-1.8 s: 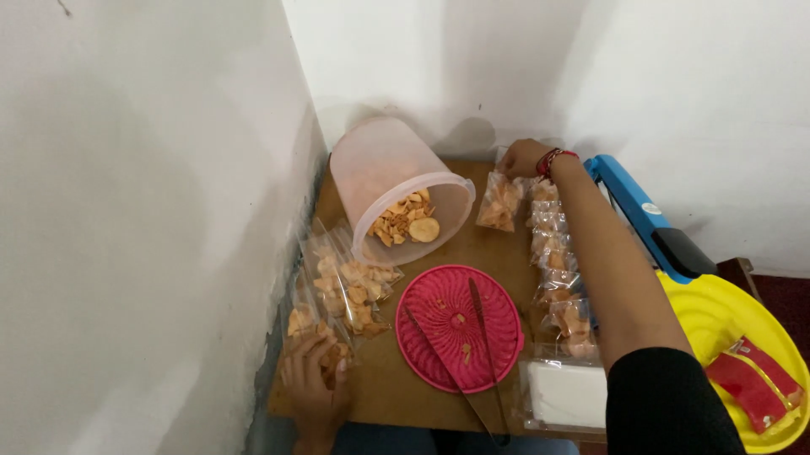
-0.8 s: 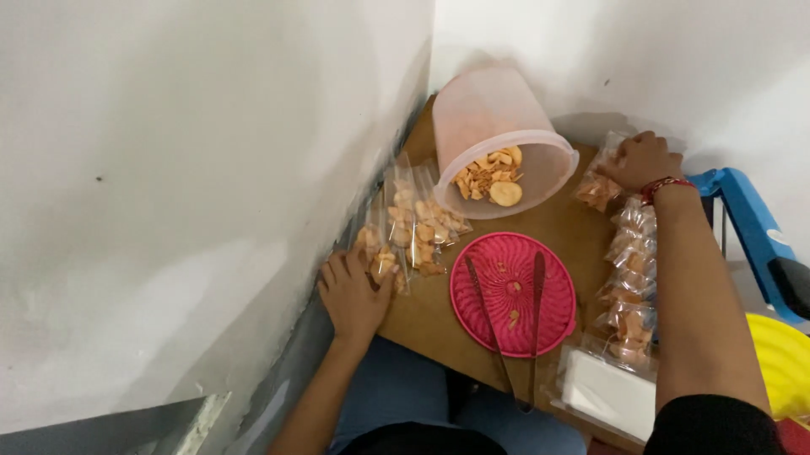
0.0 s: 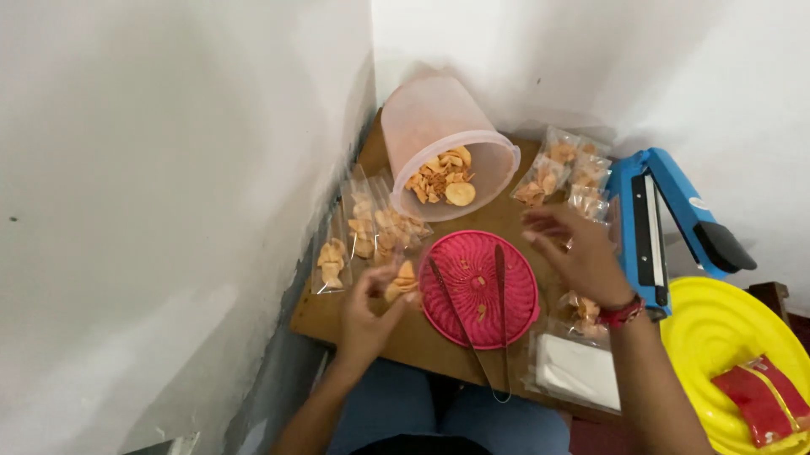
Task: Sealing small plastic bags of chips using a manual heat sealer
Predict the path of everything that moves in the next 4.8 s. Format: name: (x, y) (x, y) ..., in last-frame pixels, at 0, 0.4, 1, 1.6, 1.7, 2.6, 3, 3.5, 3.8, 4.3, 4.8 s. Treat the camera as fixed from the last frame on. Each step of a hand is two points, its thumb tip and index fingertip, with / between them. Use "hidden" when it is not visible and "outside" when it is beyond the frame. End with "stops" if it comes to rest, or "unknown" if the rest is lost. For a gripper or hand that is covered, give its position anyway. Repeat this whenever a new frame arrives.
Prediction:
small clear bag of chips: (404, 281) (522, 288) (547, 291) (548, 294) (548, 296) (555, 308) (557, 313) (561, 314) (578, 300) (602, 238) (610, 227)
left hand: (415, 295)/(395, 271) (533, 303)/(524, 266) (550, 281)/(555, 268) (564, 302)/(555, 280) (566, 309)/(558, 290) (575, 309)/(572, 289) (570, 289)/(578, 284) (575, 292)/(583, 283) (580, 307)/(576, 299) (620, 245)/(591, 237) (635, 231)/(614, 226)
right hand: (525, 238)/(524, 212) (539, 277)/(539, 268) (574, 283)/(568, 283) (573, 290)/(569, 287) (574, 290)/(570, 287) (579, 298)/(580, 290) (588, 298)/(587, 294) (593, 300)/(593, 297) (625, 301)/(625, 292) (730, 284)/(742, 255) (703, 287)/(713, 261)

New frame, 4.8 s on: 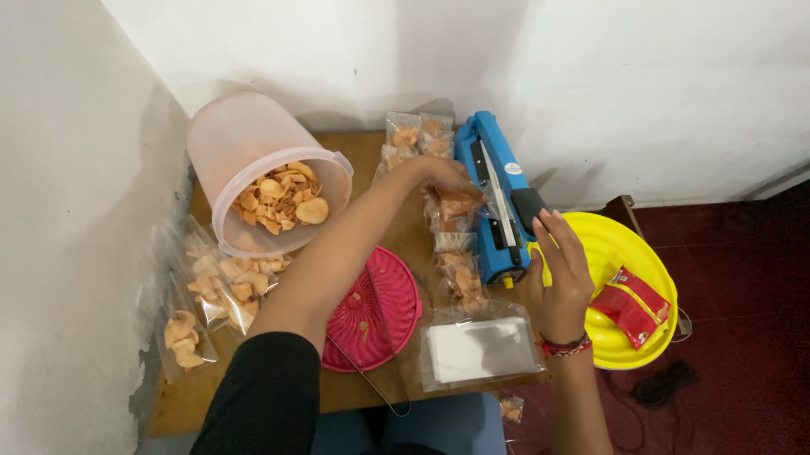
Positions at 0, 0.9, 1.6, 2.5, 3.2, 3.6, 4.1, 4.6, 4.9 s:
right hand: (536, 247)/(532, 222) (539, 265)/(523, 243) (541, 262)/(521, 251) (539, 261)/(523, 251) (541, 260)/(521, 251) (548, 259)/(526, 249) (557, 240)/(549, 216) (548, 240)/(548, 214) (614, 249)/(604, 232)

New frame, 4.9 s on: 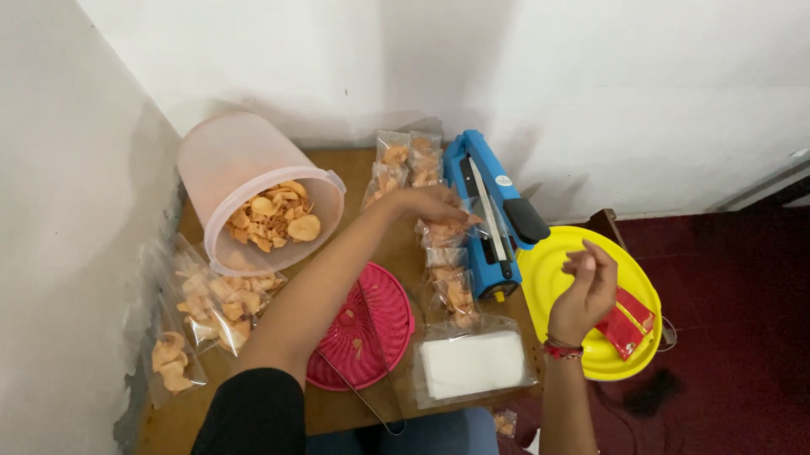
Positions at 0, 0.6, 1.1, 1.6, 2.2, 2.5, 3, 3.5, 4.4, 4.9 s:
small clear bag of chips: (456, 225) (420, 298) (390, 310) (377, 320) (364, 315) (358, 299) (385, 193) (396, 195) (402, 194) (389, 174)
left hand: (470, 221)/(454, 225) (426, 326)/(427, 280) (398, 337)/(393, 294) (383, 348)/(376, 309) (371, 341)/(364, 303) (352, 317)/(356, 287) (286, 341)/(271, 310) (239, 399)/(235, 377) (262, 398)/(257, 380) (420, 220)/(388, 169)
right hand: (595, 259)/(585, 243) (457, 281)/(451, 266) (412, 284)/(408, 288) (405, 291)/(396, 288) (399, 302)/(401, 300) (391, 275)/(384, 264) (394, 170)/(392, 164) (401, 168)/(399, 170) (394, 166)/(397, 162) (399, 179)/(396, 163)

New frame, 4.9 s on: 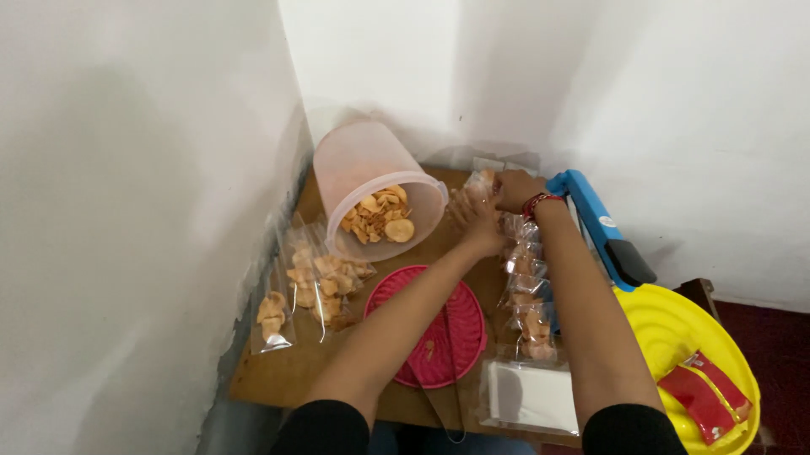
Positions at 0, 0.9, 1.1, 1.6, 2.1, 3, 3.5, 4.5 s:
small clear bag of chips: (487, 198) (495, 207) (491, 206) (486, 217) (475, 234) stops
small clear bag of chips: (272, 312) (272, 312) (272, 312) (272, 312) (265, 320) (334, 334) (333, 315) (295, 331)
metal tongs: (432, 361) (432, 361) (432, 361) (432, 361) (432, 361) (432, 361) (429, 359) (416, 280)
left hand: (516, 246)/(493, 192) (506, 225)/(476, 198) (505, 230)/(463, 184) (503, 297)/(474, 227) (276, 336)/(228, 317) (349, 355)/(326, 321) (343, 341)/(321, 318) (298, 341)/(290, 324)
right hand: (495, 205)/(495, 190) (498, 195)/(494, 183) (499, 194)/(493, 183) (487, 189)/(485, 176) (426, 345)/(407, 321) (461, 379)/(474, 371) (431, 405)/(459, 378) (425, 299)/(423, 280)

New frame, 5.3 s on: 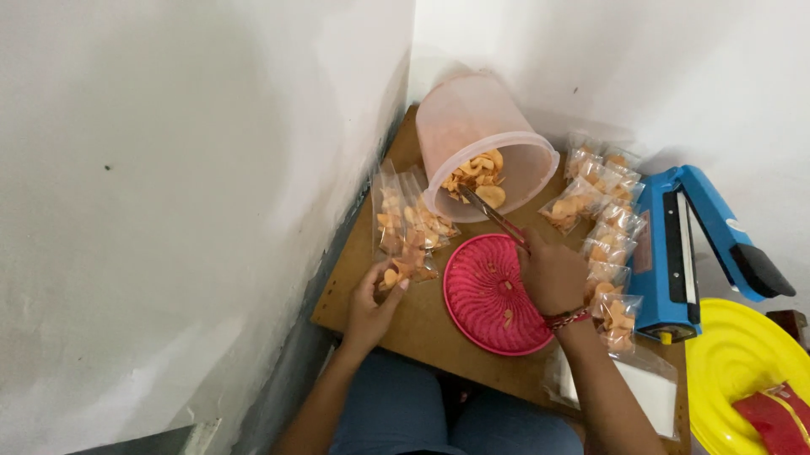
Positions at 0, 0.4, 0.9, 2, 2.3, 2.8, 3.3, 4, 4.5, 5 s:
small clear bag of chips: (399, 268) (407, 267) (409, 267) (503, 274) (489, 254) (492, 257) (442, 250) (408, 261) (416, 264) (440, 248)
metal tongs: (506, 226) (522, 222) (521, 221) (664, 293) (613, 300) (506, 311) (509, 298) (508, 224) (511, 218) (587, 245)
left hand: (406, 281)/(401, 266) (421, 280)/(414, 258) (428, 277)/(416, 257) (523, 288)/(514, 269) (490, 260)/(492, 239) (484, 247)/(492, 231) (437, 249)/(435, 235) (409, 268)/(408, 252) (425, 273)/(425, 253) (451, 253)/(449, 238)
right hand: (519, 251)/(526, 238) (535, 245)/(546, 231) (535, 241)/(540, 225) (703, 344)/(702, 313) (628, 355)/(649, 321) (493, 341)/(533, 318) (512, 344)/(540, 311) (522, 232)/(515, 219) (530, 236)/(522, 225) (620, 282)/(620, 251)

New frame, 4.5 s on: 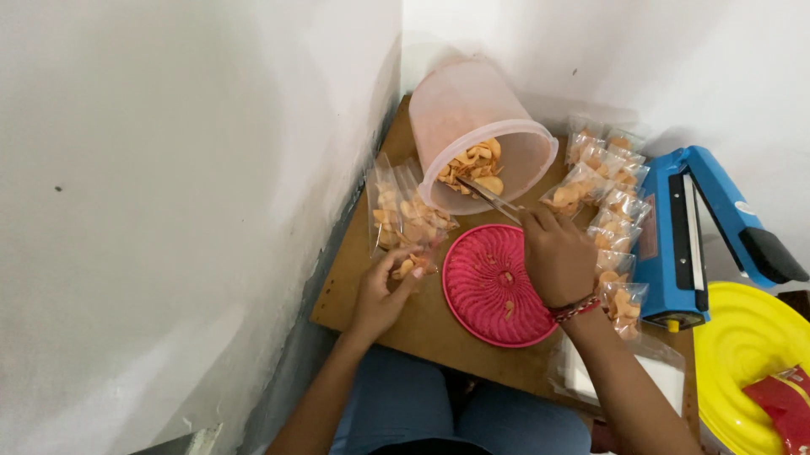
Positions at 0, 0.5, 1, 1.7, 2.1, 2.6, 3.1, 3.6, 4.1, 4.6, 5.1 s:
small clear bag of chips: (411, 263) (435, 245) (476, 253) (458, 250) (488, 263) (546, 290) (555, 299) (567, 286) (598, 288) (622, 253) (642, 227)
metal tongs: (509, 211) (587, 239) (633, 269) (512, 292) (499, 297) stops
left hand: (422, 271)/(422, 250) (448, 250)/(446, 233) (489, 262)/(490, 242) (448, 253)/(449, 227) (487, 262)/(496, 243) (535, 280)/(556, 258) (555, 269)/(568, 271) (579, 284)/(578, 280) (609, 287)/(595, 288) (611, 251)/(598, 247) (674, 204)/(640, 211)
right hand: (530, 228)/(520, 218) (622, 275)/(622, 244) (680, 315)/(672, 269) (514, 334)/(546, 304) (488, 334)/(543, 302) (580, 277)/(580, 275) (606, 284)/(595, 286) (621, 286)/(618, 288) (665, 294)/(668, 287) (791, 313)/(763, 317) (784, 287)/(797, 252)

